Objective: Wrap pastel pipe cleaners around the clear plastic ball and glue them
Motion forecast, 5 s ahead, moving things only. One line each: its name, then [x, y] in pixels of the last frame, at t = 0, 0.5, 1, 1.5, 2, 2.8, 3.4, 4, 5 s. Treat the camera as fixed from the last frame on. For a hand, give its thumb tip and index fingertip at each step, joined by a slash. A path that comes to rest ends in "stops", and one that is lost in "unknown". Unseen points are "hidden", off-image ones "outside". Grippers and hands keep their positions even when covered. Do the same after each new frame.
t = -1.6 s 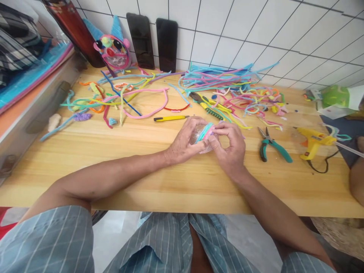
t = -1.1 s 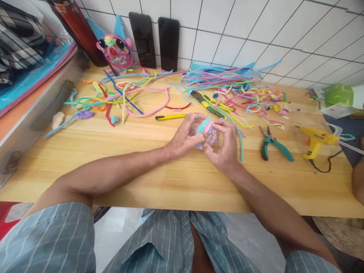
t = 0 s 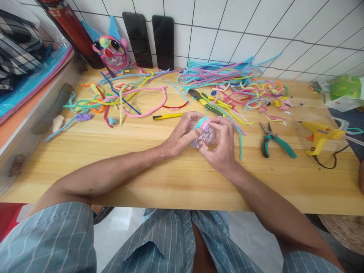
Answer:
left hand: [203, 131]/[203, 119] [201, 125]/[202, 120] [192, 112]/[192, 121] [205, 133]/[204, 116] [204, 133]/[203, 119] [206, 140]/[210, 121] [205, 140]/[209, 121] [208, 139]/[210, 122] [204, 137]/[208, 122]
right hand: [200, 140]/[206, 126] [199, 141]/[205, 126] [198, 141]/[204, 125] [199, 142]/[212, 119] [198, 142]/[209, 119] [210, 127]/[214, 132] [209, 126]/[213, 127] [208, 128]/[213, 127] [210, 125]/[213, 125]

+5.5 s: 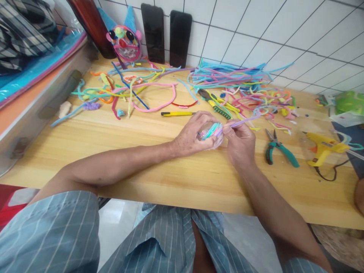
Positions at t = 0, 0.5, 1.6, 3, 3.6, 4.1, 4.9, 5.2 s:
clear plastic ball wrapped with pastel pipe cleaners: [211, 133] [211, 132] [215, 126] [233, 119] stops
left hand: [214, 139]/[219, 124] [214, 136]/[218, 123] [215, 122]/[213, 114] [199, 122]/[203, 126] [207, 122]/[213, 121] [215, 124]/[218, 125] [213, 131]/[209, 143] [209, 129]/[203, 142]
right hand: [222, 127]/[223, 126] [221, 125]/[223, 125] [207, 139]/[220, 114] [233, 142]/[256, 109] [216, 173]/[209, 165] unknown

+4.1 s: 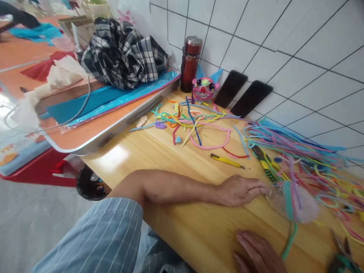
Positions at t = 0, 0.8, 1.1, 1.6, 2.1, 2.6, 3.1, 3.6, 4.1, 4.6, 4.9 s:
slim yellow utility knife: [227, 161] [227, 161] [227, 161] [227, 161] [227, 161] [227, 161] [242, 160] [266, 218] [262, 227] [266, 233] [268, 231]
left hand: [265, 193]/[266, 193] [262, 200]/[251, 209] [257, 195]/[244, 203] [260, 190]/[243, 195] [258, 195]/[242, 197] [221, 157]/[218, 157] [238, 159]/[229, 165] [265, 213]/[252, 205] [282, 212]/[261, 203] [282, 209]/[261, 202] [273, 205]/[260, 197]

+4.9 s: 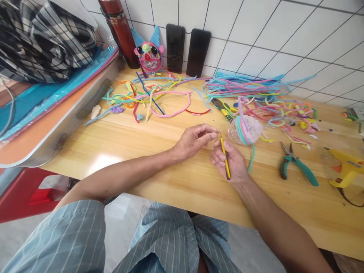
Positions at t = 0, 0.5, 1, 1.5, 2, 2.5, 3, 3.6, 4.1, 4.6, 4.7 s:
slim yellow utility knife: [225, 157] [221, 158] [219, 160] [217, 157] [215, 147] [218, 158] [217, 158] [217, 158] [222, 158] stops
left hand: [221, 135]/[217, 136] [213, 134]/[215, 136] [213, 135]/[213, 139] [214, 135]/[211, 138] [208, 138]/[210, 138] [214, 136]/[212, 136] [212, 136]/[211, 136] [213, 137]/[209, 137] [216, 137]/[212, 136] [216, 135]/[211, 138] [217, 135]/[211, 139]
right hand: [221, 141]/[214, 145] [217, 141]/[213, 139] [213, 143]/[213, 141] [211, 144]/[214, 140] [210, 147]/[210, 140] [211, 144]/[213, 140] [211, 145]/[213, 140] [210, 144]/[213, 141] [215, 142]/[215, 139] stops

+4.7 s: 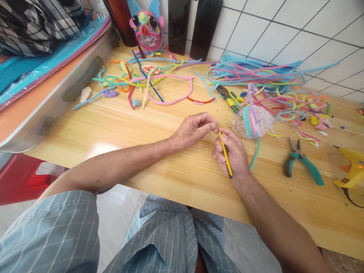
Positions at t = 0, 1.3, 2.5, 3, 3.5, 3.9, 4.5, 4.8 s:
clear plastic ball wrapped with pastel pipe cleaners: [253, 121] [253, 121] [253, 121] [253, 121] [240, 109] [233, 102] stops
slim yellow utility knife: [225, 153] [231, 151] [267, 178] [278, 158] [270, 150] [264, 152] [259, 150] [257, 150]
left hand: [223, 125]/[215, 130] [212, 132]/[212, 136] [201, 114]/[204, 113] [230, 137]/[231, 106] unknown
right hand: [219, 133]/[216, 132] [228, 130]/[224, 130] [255, 157]/[248, 152] [277, 144]/[274, 140] [268, 142]/[263, 137] [260, 149]/[258, 136] [257, 153]/[249, 142] [252, 152]/[247, 139]

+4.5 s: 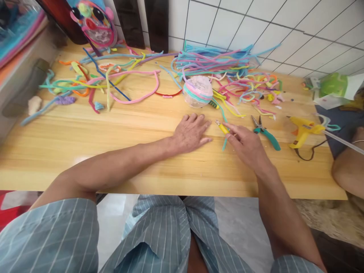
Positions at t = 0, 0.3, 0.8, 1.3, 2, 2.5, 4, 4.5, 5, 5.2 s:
slim yellow utility knife: [227, 131] [227, 132] [224, 130] [223, 131] [222, 131] [220, 129] [215, 139] [214, 141] [230, 130] [227, 136]
left hand: [209, 138]/[208, 121] [202, 128]/[201, 120] [202, 129]/[202, 120] [202, 130]/[202, 120] [202, 129]/[201, 120] [201, 129]/[201, 119] [227, 139]/[212, 142] [225, 142]/[215, 146] [223, 146]/[218, 149] [218, 148]/[224, 140]
right hand: [226, 134]/[219, 125] [223, 134]/[218, 124] [221, 132]/[216, 125] [220, 132]/[214, 125] [220, 132]/[214, 123] [219, 131]/[213, 123] [212, 144]/[212, 143] [208, 144]/[215, 150] [227, 138]/[228, 130] [222, 137]/[219, 133]

